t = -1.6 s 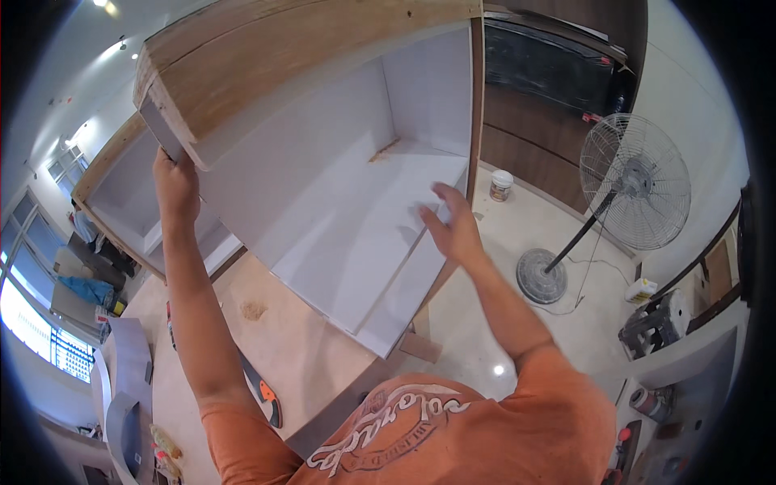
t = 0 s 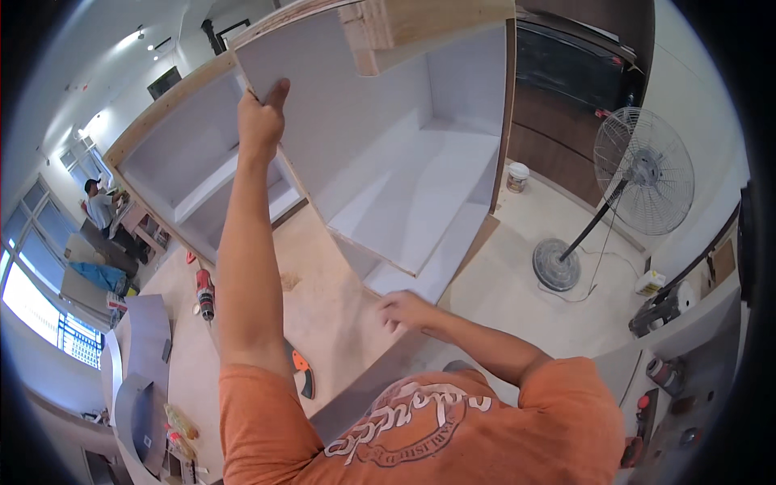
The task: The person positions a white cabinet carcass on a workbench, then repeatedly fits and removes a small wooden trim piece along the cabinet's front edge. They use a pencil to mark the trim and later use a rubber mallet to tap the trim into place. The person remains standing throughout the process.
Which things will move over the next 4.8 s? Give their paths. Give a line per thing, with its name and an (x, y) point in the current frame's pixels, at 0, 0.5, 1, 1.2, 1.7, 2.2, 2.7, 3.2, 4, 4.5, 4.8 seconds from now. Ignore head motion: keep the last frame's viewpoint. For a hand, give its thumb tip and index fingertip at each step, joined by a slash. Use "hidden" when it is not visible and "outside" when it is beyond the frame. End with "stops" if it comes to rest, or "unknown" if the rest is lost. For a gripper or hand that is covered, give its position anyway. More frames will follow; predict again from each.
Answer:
white cabinet carcass with wooden frame: (388, 164) (392, 156) (370, 168) (367, 162) (345, 185) (340, 227) (358, 260) (370, 263) (380, 232) (381, 258) (385, 252)
left hand: (288, 77)/(283, 77) (278, 77)/(267, 85) (238, 108)/(228, 112) (234, 118)/(222, 124) (221, 194)/(210, 192) (256, 304)/(242, 301) (322, 375)/(308, 371) (340, 376)/(330, 371) (406, 359)/(405, 351) (329, 402)/(332, 401) (295, 360)/(294, 355)
right hand: (382, 304)/(381, 315) (446, 181)/(441, 172) (437, 173)/(431, 164) (434, 164)/(428, 157) (425, 162)/(415, 162) (411, 187)/(402, 180) (393, 231)/(380, 220) (385, 234)/(375, 226) (412, 203)/(391, 196) (402, 213)/(395, 207) (447, 225)/(444, 224)

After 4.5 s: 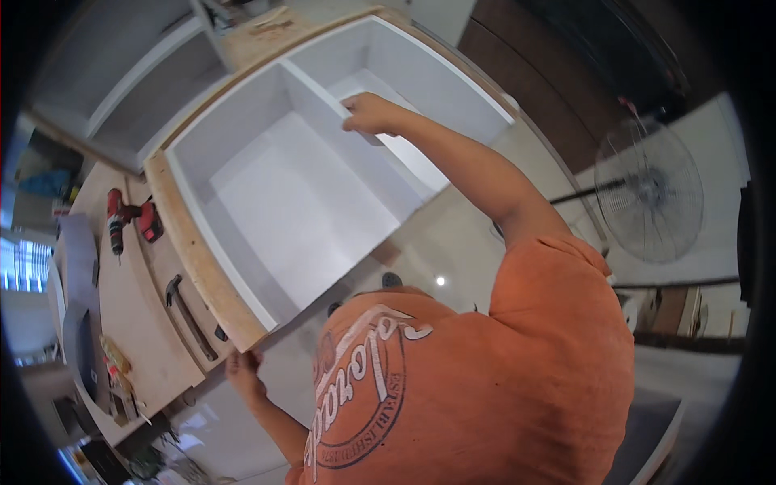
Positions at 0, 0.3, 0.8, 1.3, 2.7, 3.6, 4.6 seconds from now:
white cabinet carcass with wooden frame: (315, 176) (318, 175) (308, 180) (311, 157) (328, 161) stops
small rectangular plywood piece: (386, 252) (386, 252) (386, 252) (386, 252) (386, 252) (386, 252) (428, 291)
left hand: (243, 348)/(246, 345) (200, 316)/(201, 302) (233, 297)/(216, 286) (299, 375)/(302, 379) (374, 349)/(371, 353) (373, 290)/(373, 283) (416, 311)/(422, 279)
right hand: (349, 131)/(343, 120) (406, 167)/(402, 161) (434, 183)/(435, 176) (434, 168)/(436, 167) (430, 359)/(428, 359) (397, 335)/(393, 336) (414, 325)/(401, 324)

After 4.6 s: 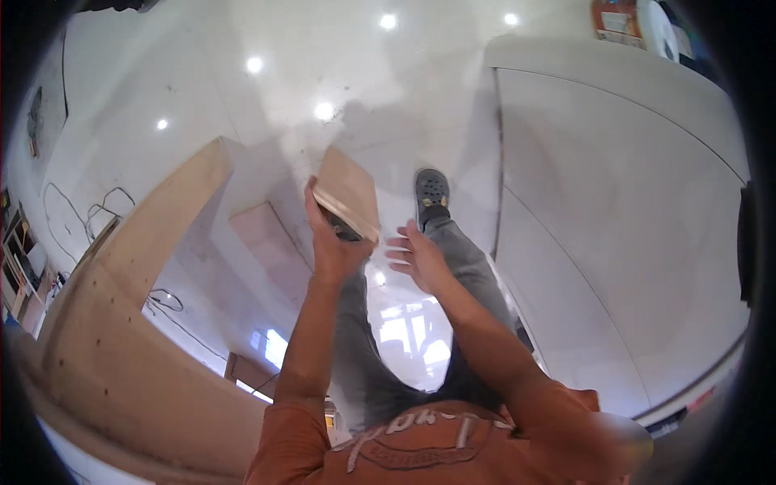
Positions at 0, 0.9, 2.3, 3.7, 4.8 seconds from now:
small rectangular plywood piece: (347, 194) outside outside outside outside
left hand: (380, 231)/(316, 180) (395, 480)/(362, 451) outside outside/(215, 478) outside/(204, 473)
right hand: (410, 225)/(394, 233) (458, 481)/(426, 432) outside outside outside

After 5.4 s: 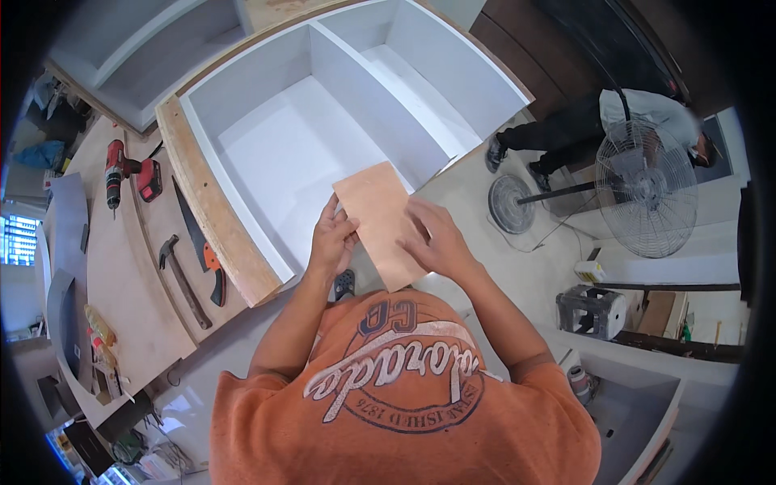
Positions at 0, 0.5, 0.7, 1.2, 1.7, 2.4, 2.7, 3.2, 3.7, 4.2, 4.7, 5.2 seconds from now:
small rectangular plywood piece: (382, 224) (393, 242) (405, 246) (404, 243) (399, 217) (389, 205) (387, 204) (380, 209) (372, 217) (386, 209) (411, 185) (419, 182)
left hand: (356, 220)/(340, 191) (368, 237)/(358, 208) (380, 258)/(378, 230) (380, 262)/(379, 237) (353, 205)/(360, 204) (333, 183)/(350, 188) (320, 187)/(340, 198) (313, 198)/(333, 216) (340, 205)/(340, 186) (375, 195)/(369, 170) (411, 168)/(412, 144) (423, 168)/(421, 146)
right hand: (403, 241)/(410, 206) (394, 191)/(406, 185) (428, 202)/(428, 204) (444, 215)/(435, 220) (445, 213)/(435, 213) (441, 217)/(433, 215) (447, 209)/(438, 213) (445, 201)/(439, 213) (419, 237)/(416, 235) (406, 243)/(403, 236) (407, 226)/(406, 213) (447, 165)/(448, 153)

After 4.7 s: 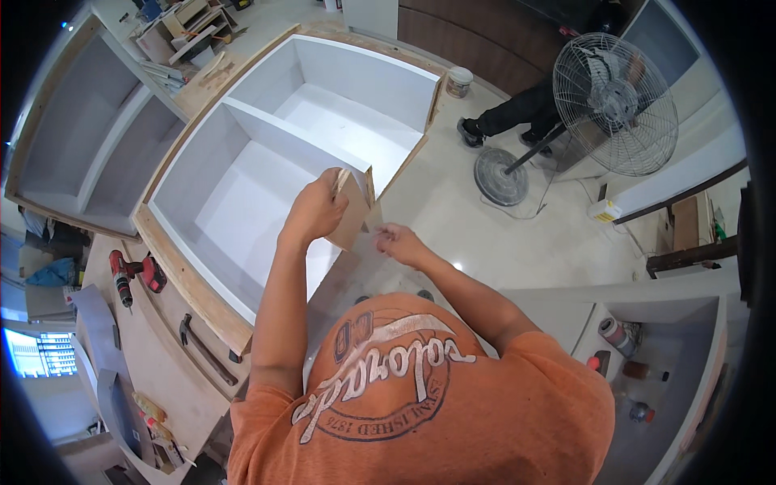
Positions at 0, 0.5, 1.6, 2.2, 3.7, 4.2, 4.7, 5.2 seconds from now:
left hand: (339, 195)/(337, 172) (350, 190)/(344, 171) (298, 184)/(295, 170) (351, 245)/(341, 243) (352, 243)/(342, 240) (352, 244)/(341, 241) (350, 248)/(340, 246) (349, 249)/(342, 247)
right hand: (376, 244)/(374, 231) (374, 177)/(377, 164) (349, 173)/(370, 173) (348, 174)/(367, 176) (346, 178)/(372, 157) (345, 177)/(365, 162) stops

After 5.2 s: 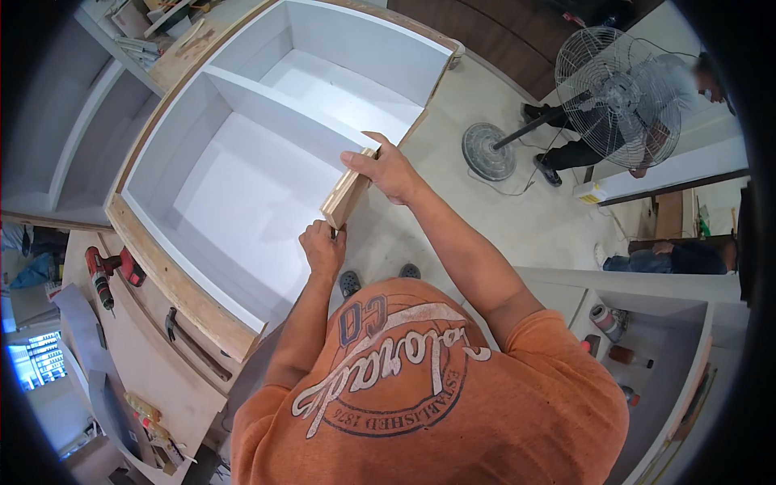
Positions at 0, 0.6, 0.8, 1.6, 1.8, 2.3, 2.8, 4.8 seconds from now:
small rectangular plywood piece: (348, 193) (347, 193) (346, 191) (344, 190) (342, 191) (354, 190) (352, 193) (373, 187)
left hand: (343, 230)/(336, 228) (343, 229)/(336, 229) (343, 229)/(336, 228) (344, 229)/(335, 227) (343, 230)/(335, 227) (344, 234)/(334, 221) (349, 275)/(348, 270) unknown
right hand: (343, 157)/(360, 139) (341, 158)/(360, 139) (341, 157)/(359, 139) (339, 159)/(360, 142) (340, 159)/(361, 141) (348, 154)/(364, 138) (354, 146)/(369, 132) (388, 138)/(387, 131)

